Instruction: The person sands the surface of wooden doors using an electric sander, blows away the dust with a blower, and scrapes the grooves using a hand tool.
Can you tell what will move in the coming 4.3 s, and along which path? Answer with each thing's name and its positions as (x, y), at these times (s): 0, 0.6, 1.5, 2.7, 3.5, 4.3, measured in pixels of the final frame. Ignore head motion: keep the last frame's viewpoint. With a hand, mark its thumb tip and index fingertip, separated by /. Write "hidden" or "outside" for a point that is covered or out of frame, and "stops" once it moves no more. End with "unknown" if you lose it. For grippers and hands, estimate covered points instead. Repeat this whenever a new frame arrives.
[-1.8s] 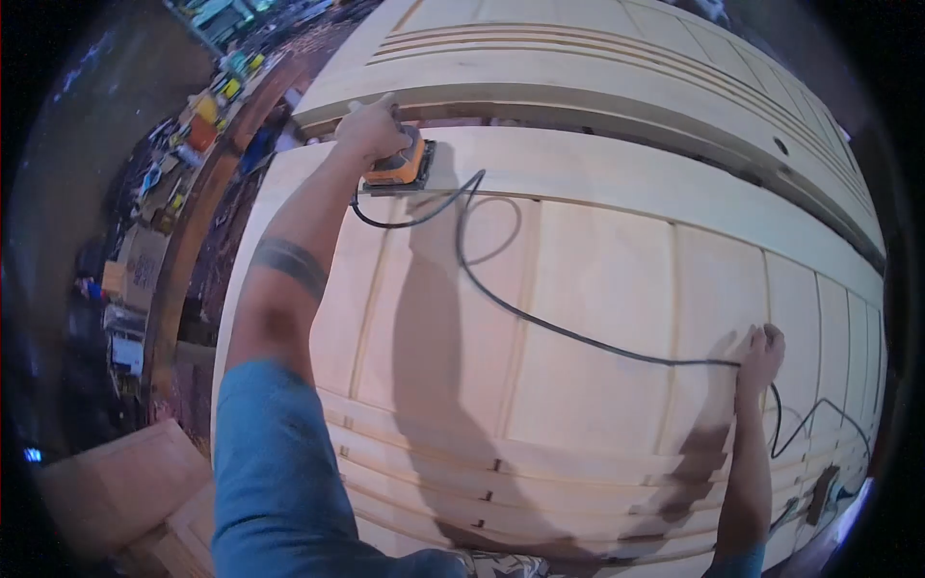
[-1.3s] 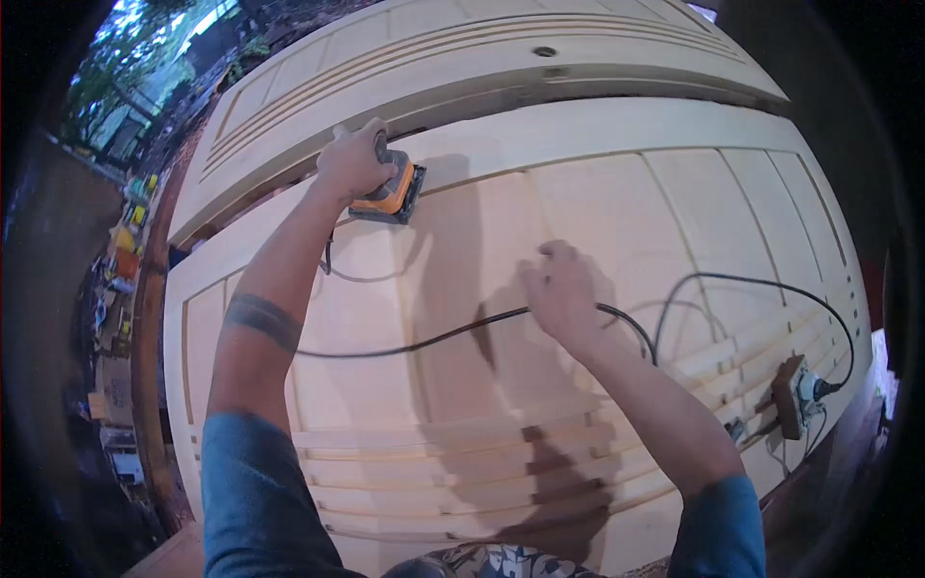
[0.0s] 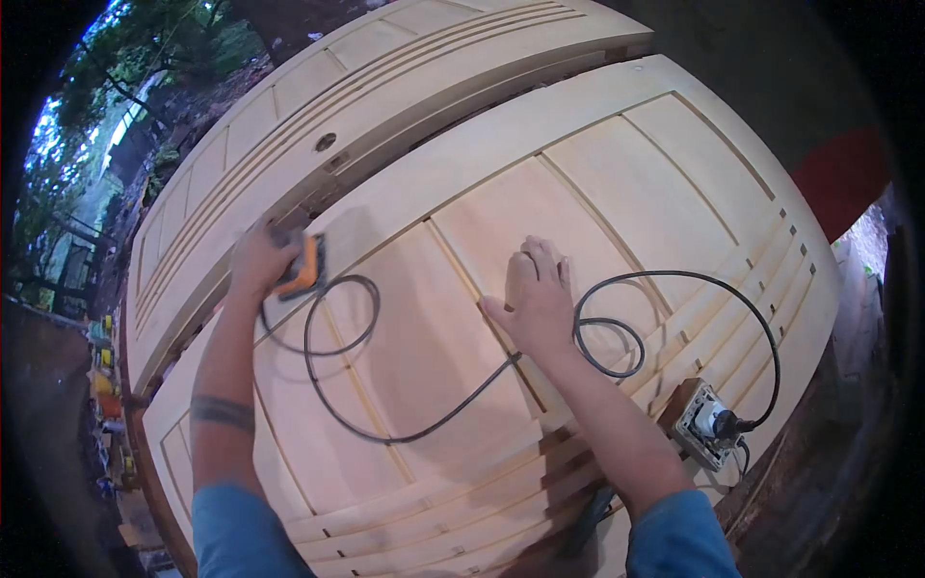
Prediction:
orange and black electric sander: (298, 263) (246, 284) (522, 123) (289, 271) (164, 395) (276, 268)
left hand: (298, 245)/(277, 218) (238, 270)/(219, 249) (531, 99)/(526, 76) (282, 249)/(268, 218) (156, 382)/(142, 373) (276, 248)/(258, 217)
right hand: (490, 300)/(522, 256) (489, 299)/(517, 251) (498, 298)/(523, 256) (487, 307)/(513, 262) (484, 307)/(503, 272) (487, 305)/(506, 266)

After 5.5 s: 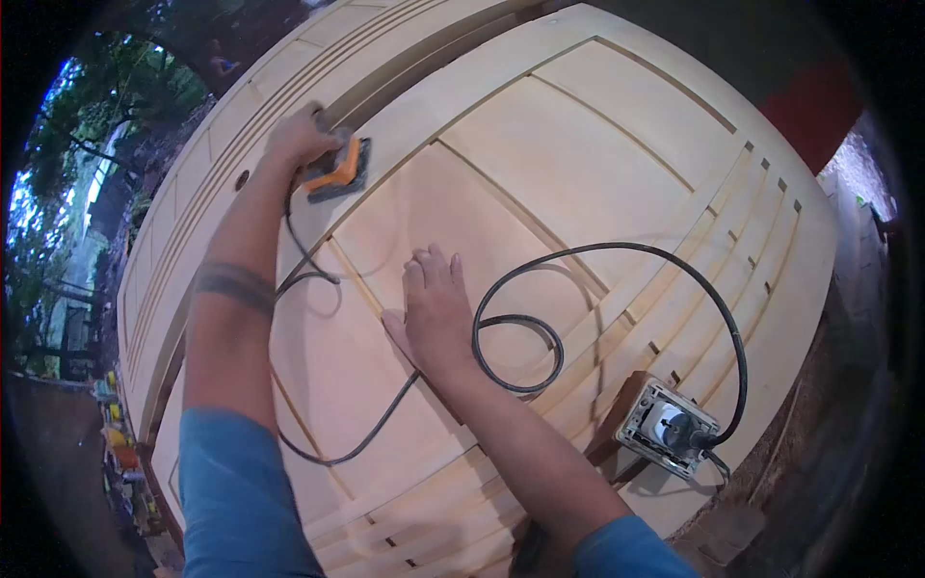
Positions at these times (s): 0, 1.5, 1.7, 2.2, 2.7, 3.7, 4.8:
orange and black electric sander: (335, 162) (199, 357) (244, 320) (180, 412) (191, 522) (183, 471) (186, 465)
left hand: (338, 141)/(320, 109) (182, 333)/(166, 328) (209, 313)/(190, 288) (161, 406)/(145, 396) (179, 517)/(165, 516) (175, 470)/(159, 455) (173, 462)/(163, 452)
right hand: (392, 310)/(411, 265) (380, 321)/(390, 286) (383, 321)/(390, 284) (377, 426)/(380, 385) outside outside/(443, 573) outside/(443, 575)

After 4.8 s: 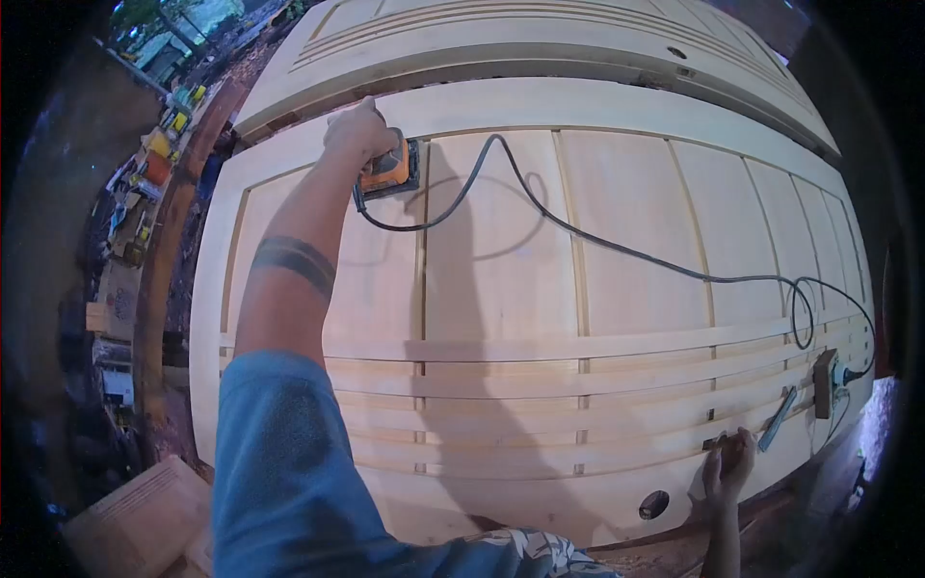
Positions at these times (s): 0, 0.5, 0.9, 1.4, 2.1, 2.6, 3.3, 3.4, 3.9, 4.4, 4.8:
orange and black electric sander: (387, 163) (358, 185) (339, 252) (310, 197) (289, 246) (333, 248) stops
left hand: (387, 140)/(373, 121) (357, 164)/(342, 141) (332, 240)/(316, 199) (309, 180)/(284, 148) (289, 243)/(251, 212) outside outside outside outside outside (502, 577)/outside
right hand: (717, 456)/(738, 431) (718, 452)/(740, 427) (718, 450)/(738, 427) (716, 449)/(743, 424) (719, 453)/(743, 430) (592, 531)/(590, 503) (528, 512)/(512, 483) (550, 518)/(528, 506) (554, 563)/(547, 551) (565, 533)/(558, 505) (593, 495)/(579, 479)

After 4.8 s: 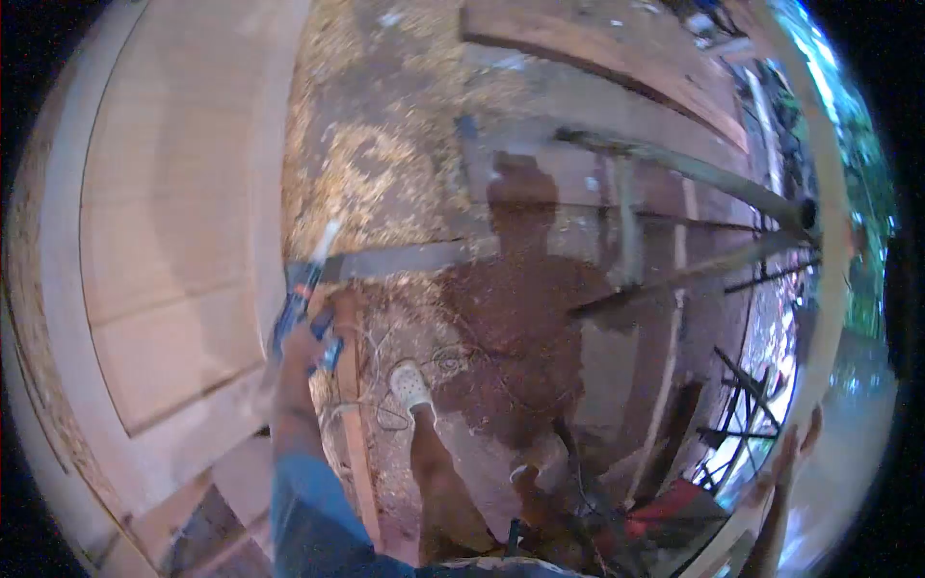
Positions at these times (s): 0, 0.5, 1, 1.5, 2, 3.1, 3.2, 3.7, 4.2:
dark blue blower with white nozzle: (303, 306) (361, 396) (788, 557) hidden hidden outside outside hidden outside
scraper with gray-blue handle: (729, 538) (729, 538) (729, 538) (729, 538) outside outside outside outside outside
left hand: (328, 338)/(308, 326) (460, 525)/(461, 488) unknown
right hand: (799, 428)/(818, 409) (807, 426)/(826, 409) (817, 434)/(826, 411) (749, 543)/(756, 537) outside outside outside outside outside

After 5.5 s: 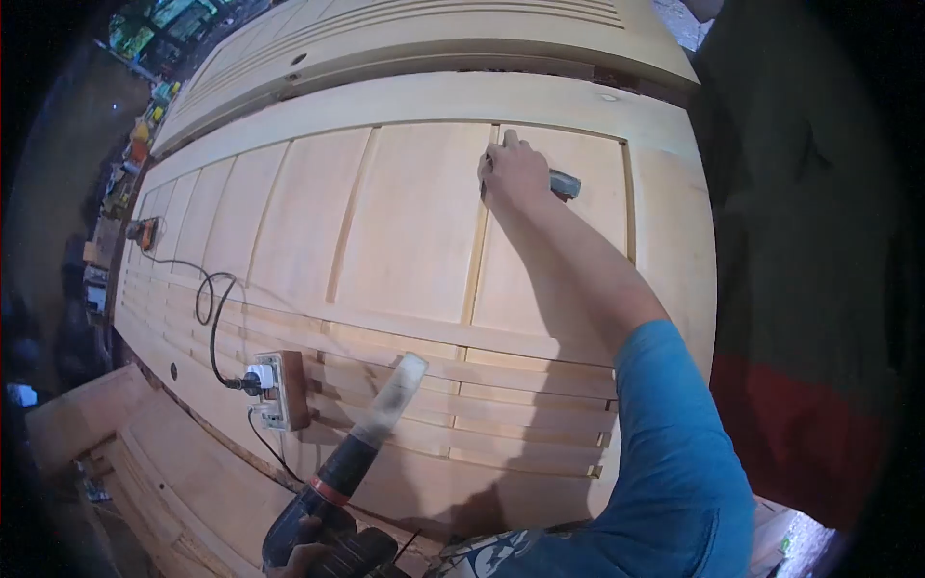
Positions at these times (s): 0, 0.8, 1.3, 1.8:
dark blue blower with white nozzle: (324, 500) (325, 514) (311, 543) (299, 550)
scraper with gray-blue handle: (559, 184) (562, 173) (497, 163) (559, 180)
left hand: outside/(335, 553) outside/(344, 557) outside outside

